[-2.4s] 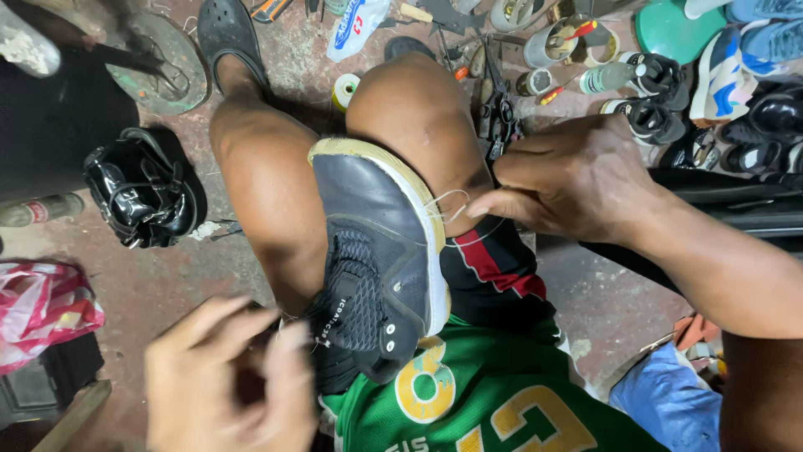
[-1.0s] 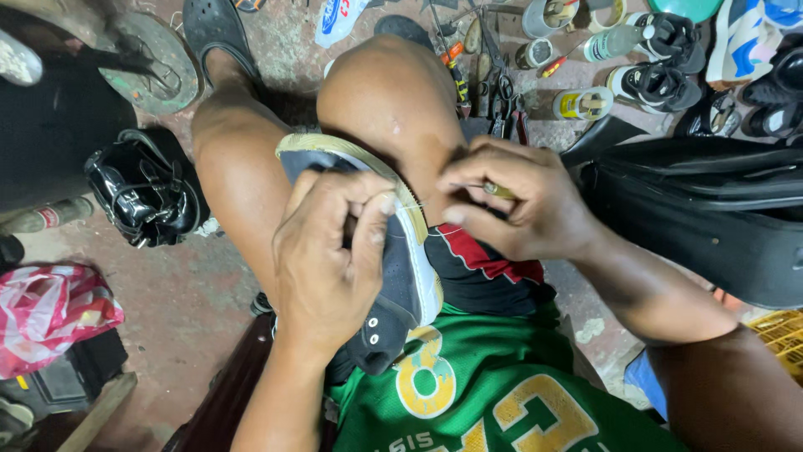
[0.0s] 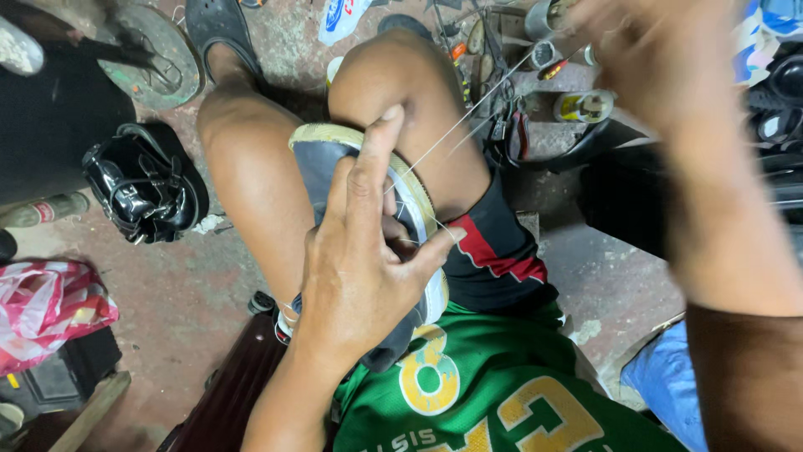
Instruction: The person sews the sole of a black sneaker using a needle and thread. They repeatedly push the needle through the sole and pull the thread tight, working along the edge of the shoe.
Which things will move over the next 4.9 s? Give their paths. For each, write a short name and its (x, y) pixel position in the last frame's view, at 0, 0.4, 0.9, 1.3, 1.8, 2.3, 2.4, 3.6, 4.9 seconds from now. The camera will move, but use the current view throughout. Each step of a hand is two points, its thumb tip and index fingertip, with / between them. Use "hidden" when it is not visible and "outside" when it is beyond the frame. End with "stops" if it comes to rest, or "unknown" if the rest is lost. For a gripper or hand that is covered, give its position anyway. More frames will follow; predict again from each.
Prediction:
black sneaker with cream sole: (370, 245) (373, 243) (375, 240) (370, 235) (372, 229) (376, 235) (375, 237) (379, 241) (368, 250)
brass-handled stitching awl needle: hidden hidden (463, 185) (452, 184) (451, 181) (471, 192) (487, 193) (405, 188) (432, 187)
white sewing thread: (458, 123) (436, 164) (459, 180) (442, 160) (445, 170) (434, 165) (440, 170) (451, 130) (451, 130)
left hand: (456, 239)/(386, 108) (454, 228)/(385, 93) (328, 326)/(295, 281) (320, 322)/(311, 362) (276, 350)/(278, 361) (356, 296)/(362, 288) (356, 295)/(361, 287) (391, 310)/(392, 288) (366, 252)/(366, 232)
right hand: (587, 34)/(585, 46) (513, 180)/(499, 150) (438, 233)/(418, 153) (397, 228)/(400, 145) (403, 228)/(406, 148) (448, 249)/(440, 129) (461, 248)/(450, 129) (367, 172)/(391, 179) (461, 198)/(436, 175)

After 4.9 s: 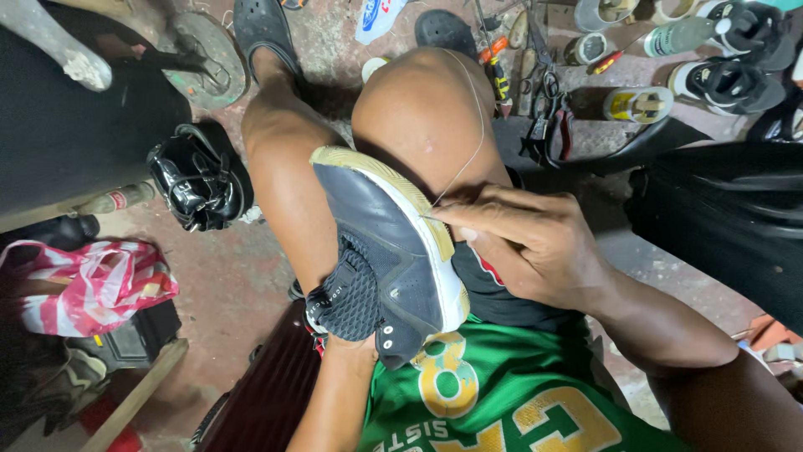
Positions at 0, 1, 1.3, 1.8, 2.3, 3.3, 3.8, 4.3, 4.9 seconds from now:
black sneaker with cream sole: (391, 255) (396, 253) (400, 250) (405, 250) (411, 244) (393, 252) (395, 253) (403, 248) (409, 243)
brass-handled stitching awl needle: (439, 218) (423, 213) (412, 206) hidden hidden (515, 191) (503, 210) (442, 215) (413, 206)
white sewing thread: (479, 138) (479, 138) (479, 138) (479, 138) (472, 150) (453, 182) (361, 263) (307, 310) (319, 310)
left hand: (388, 259)/(389, 239) (389, 257)/(393, 245) (389, 262)/(393, 253) (395, 268)/(400, 263) (402, 267)/(409, 265) (346, 329)/(324, 315) (360, 351)/(369, 347) (407, 258)/(420, 260) (406, 247)/(415, 246)
right hand: (468, 229)/(443, 209) (461, 235)/(428, 206) (462, 234)/(427, 207) (455, 229)/(427, 214) (429, 212)/(430, 197) (493, 197)/(485, 185) (475, 215)/(465, 204) (460, 219)/(449, 209) (436, 209)/(431, 199)

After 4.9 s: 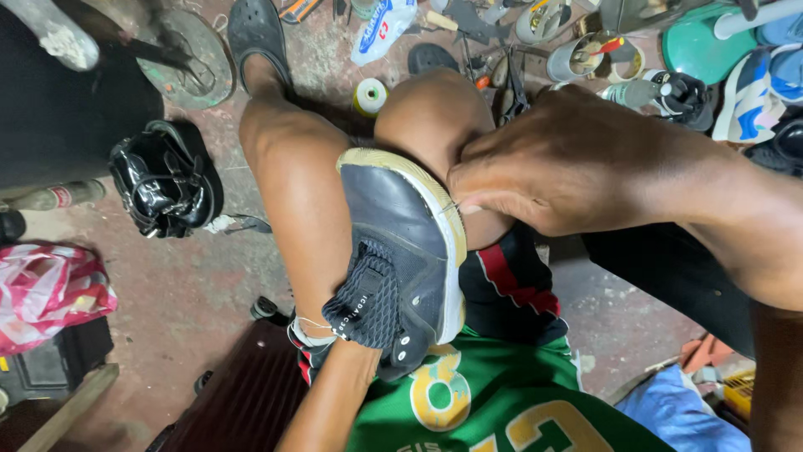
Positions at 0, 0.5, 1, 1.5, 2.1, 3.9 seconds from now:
black sneaker with cream sole: (401, 257) (404, 259) (395, 261) stops
white sewing thread: (307, 323) (310, 326) (445, 215) (454, 209) (466, 202) (506, 161)
left hand: (396, 262)/(404, 261) (394, 264)/(400, 258) (396, 274)/(403, 261) (392, 281)/(398, 262) (333, 363)/(346, 318) (478, 279)/(439, 155)
right hand: (477, 209)/(472, 200) (472, 210)/(467, 200) (469, 220)/(470, 211) (461, 228)/(497, 205) (517, 188)/(562, 178) unknown

